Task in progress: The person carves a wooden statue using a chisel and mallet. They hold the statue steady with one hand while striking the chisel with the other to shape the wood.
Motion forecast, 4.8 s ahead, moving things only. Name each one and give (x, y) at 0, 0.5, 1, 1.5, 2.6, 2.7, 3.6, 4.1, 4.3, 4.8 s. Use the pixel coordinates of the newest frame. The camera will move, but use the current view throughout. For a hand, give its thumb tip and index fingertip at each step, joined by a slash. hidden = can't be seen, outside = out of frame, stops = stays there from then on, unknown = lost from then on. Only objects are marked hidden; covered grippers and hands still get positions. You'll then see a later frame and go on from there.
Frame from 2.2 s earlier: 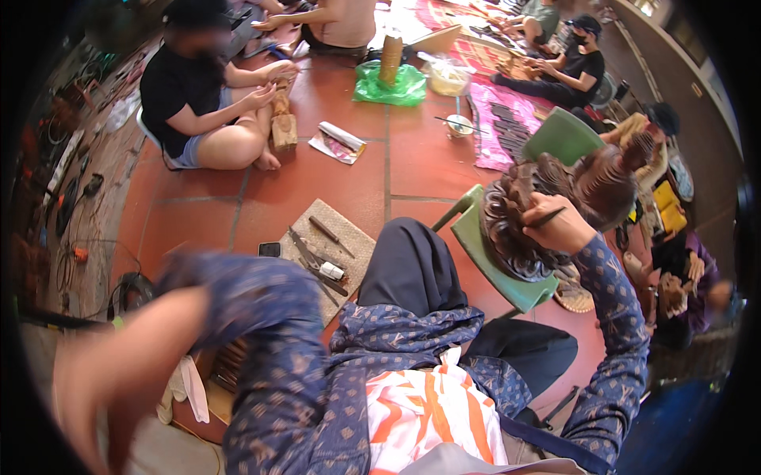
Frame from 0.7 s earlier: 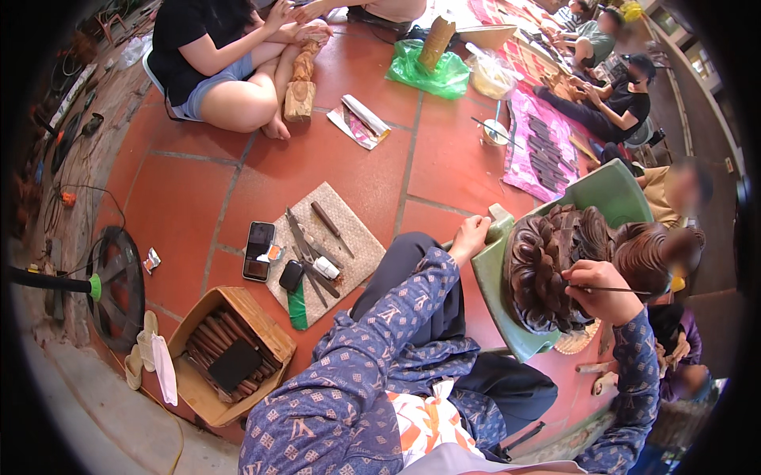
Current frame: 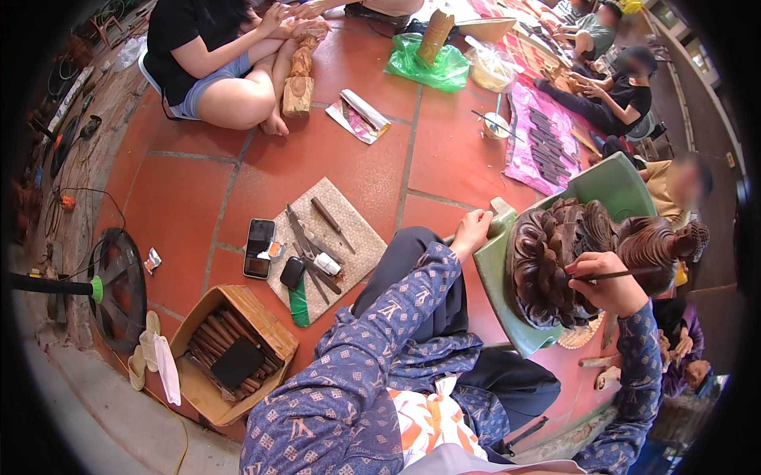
long flat metal chisel: (612, 275) (612, 276) (612, 276) (642, 281) hidden hidden (589, 309) (622, 271) (618, 293) (602, 306)
right hand: (572, 287)/(578, 282) (565, 295)/(573, 291) (573, 290)/(581, 285) (585, 277)/(598, 276) (567, 291)/(576, 290) (568, 287)/(577, 284) (564, 285)/(572, 285) (573, 277)/(577, 270) (574, 286)/(584, 282) (564, 290)/(569, 286)

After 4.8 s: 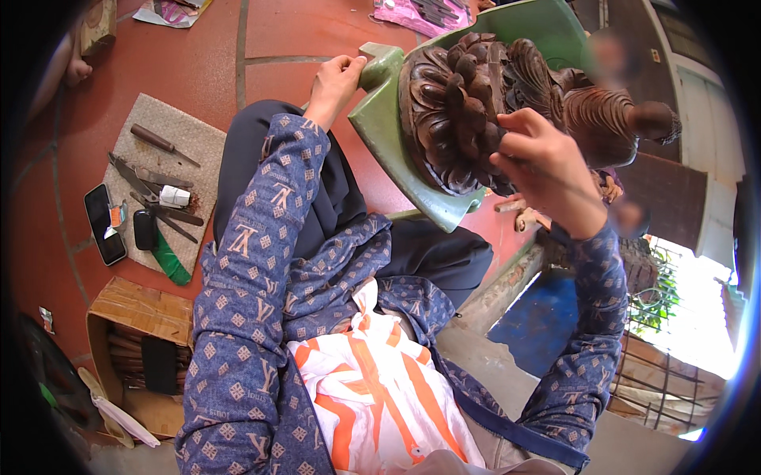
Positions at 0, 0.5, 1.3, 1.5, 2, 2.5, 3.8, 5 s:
long flat metal chisel: (559, 180) (567, 150) (603, 144) (573, 118) (494, 75) (498, 87) (545, 81) (503, 254)
left hand: (362, 55)/(358, 69) (363, 56)/(361, 70) (367, 32)/(363, 27) (555, 125)/(560, 94) (521, 108)/(522, 96) (522, 114)/(512, 105) (553, 118)/(555, 108) (458, 27)/(431, 23)
right hand: (499, 155)/(507, 150) (513, 148)/(520, 141) (530, 139)/(528, 127) (517, 136)/(512, 122) (480, 123)/(470, 98) (488, 137)/(487, 117) (487, 124)/(482, 102) (471, 218)/(469, 211)

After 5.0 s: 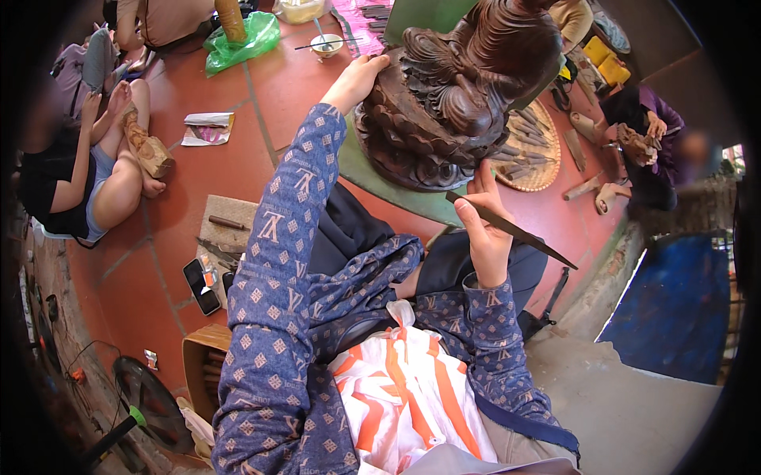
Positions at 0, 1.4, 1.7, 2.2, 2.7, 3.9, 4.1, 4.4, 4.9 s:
long flat metal chisel: (511, 228) (522, 190) (537, 185) (525, 167) (545, 155) (525, 148) (538, 161) (539, 154) (504, 162)
left hand: (385, 55)/(378, 62) (392, 83)/(358, 83) (397, 84)/(364, 85) (390, 90)/(371, 76) (411, 87)/(372, 88) (403, 88)/(363, 83) (413, 91)/(373, 84) (405, 89)/(365, 83) (400, 90)/(360, 83)
right hand: (458, 204)/(456, 199) (461, 149)/(467, 149) (465, 147)/(471, 147) (461, 138)/(470, 137) (489, 140)/(493, 141) (469, 135)/(476, 140) (479, 143)/(485, 146) (480, 140)/(485, 147) (462, 144)/(469, 146)

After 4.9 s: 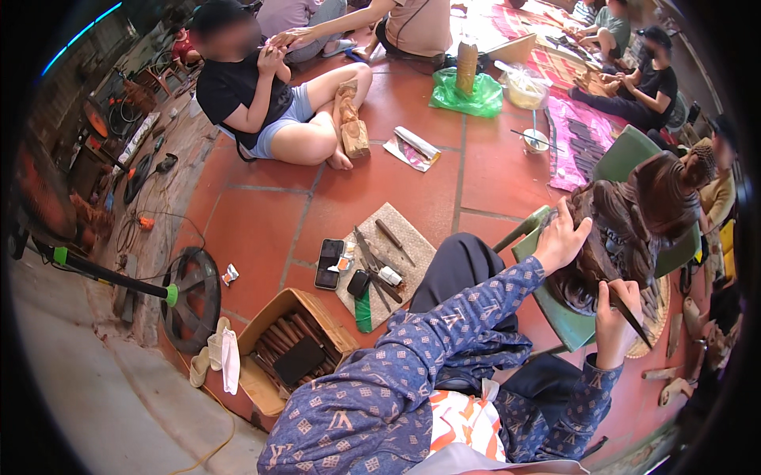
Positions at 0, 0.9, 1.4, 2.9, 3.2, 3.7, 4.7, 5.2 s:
long flat metal chisel: (628, 313) (647, 325) (640, 324) (553, 383) (555, 345) (568, 312) (562, 311) (567, 301)
left hand: (586, 221)/(560, 197) (583, 219)/(559, 199) (583, 216)/(558, 194) outside (545, 369)/(531, 361) (542, 340)/(531, 339) (537, 339)/(527, 338) (542, 323)/(532, 323)
right hand: (609, 286)/(613, 290) (616, 293)/(618, 293) (609, 292)/(614, 292) (554, 350)/(572, 343) (567, 313)/(589, 309) (560, 305)/(595, 297) (552, 305)/(588, 297) (552, 300)/(594, 293)

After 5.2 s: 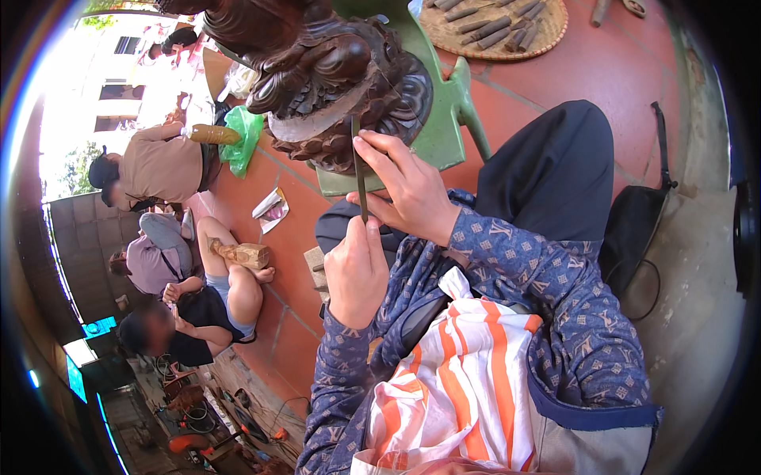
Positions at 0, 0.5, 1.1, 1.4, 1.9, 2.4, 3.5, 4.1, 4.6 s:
long flat metal chisel: (360, 180) (357, 178) (356, 177) (358, 178) (358, 177) (356, 181) (360, 178) (358, 183) (386, 229)
left hand: (373, 223)/(374, 229) (367, 220)/(363, 236) (367, 221)/(360, 242) (370, 221)/(362, 243) (370, 224)/(367, 240) (368, 228)/(374, 235) (371, 226)/(375, 237) (372, 227)/(373, 242) (367, 241)/(364, 223)
right hand: (355, 199)/(358, 142) (347, 197)/(357, 137) (347, 197)/(355, 139) (348, 198)/(357, 139) (347, 203)/(354, 142) (347, 205)/(353, 143) (353, 202)/(356, 142) (350, 204)/(355, 148) (365, 214)/(349, 166)

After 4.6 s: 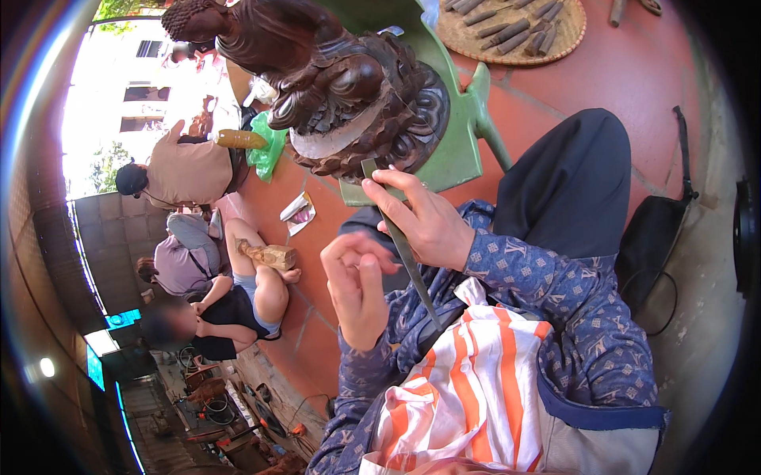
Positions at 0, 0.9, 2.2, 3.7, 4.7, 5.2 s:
long flat metal chisel: (402, 243) (356, 215) (339, 216) (346, 213) (330, 201) (322, 206)
left hand: (383, 255)/(380, 237) (357, 211)/(348, 183) (345, 203)/(346, 172) (345, 208)/(337, 170) (335, 190)/(324, 146) (326, 192)/(314, 151)
right hand: (383, 227)/(366, 183) (379, 217)/(365, 168) (379, 211)/(364, 161) (380, 220)/(360, 166) (379, 211)/(361, 151) (374, 217)/(353, 157)

